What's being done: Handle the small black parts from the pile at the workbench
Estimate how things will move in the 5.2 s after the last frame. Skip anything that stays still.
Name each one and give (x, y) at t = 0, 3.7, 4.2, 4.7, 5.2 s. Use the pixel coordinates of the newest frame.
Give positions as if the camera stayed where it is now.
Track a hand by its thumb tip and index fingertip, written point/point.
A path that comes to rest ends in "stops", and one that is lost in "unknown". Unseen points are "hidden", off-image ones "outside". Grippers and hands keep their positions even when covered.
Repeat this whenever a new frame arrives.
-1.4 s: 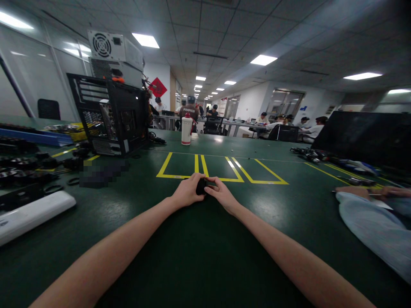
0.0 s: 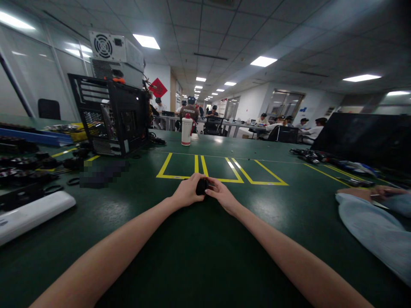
small rounded black plastic part: (202, 187) (111, 226) (206, 186) (206, 186) (207, 181)
left hand: (204, 196)/(207, 177) (125, 224)/(132, 199) (209, 193)/(209, 177) (212, 194)/(208, 176) (211, 187)/(210, 174)
right hand: (207, 191)/(206, 179) (227, 188)/(225, 187) (215, 182)/(211, 180) (211, 187)/(210, 182) (214, 187)/(212, 177)

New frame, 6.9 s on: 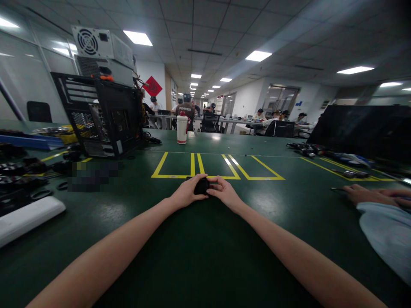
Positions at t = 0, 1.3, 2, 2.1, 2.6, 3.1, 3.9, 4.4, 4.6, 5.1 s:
right hand: (209, 191)/(209, 182) (209, 186)/(206, 181) (209, 185)/(208, 181) (208, 184)/(207, 180) (209, 185)/(209, 182) (208, 191)/(208, 182) (201, 188)/(200, 181) stops

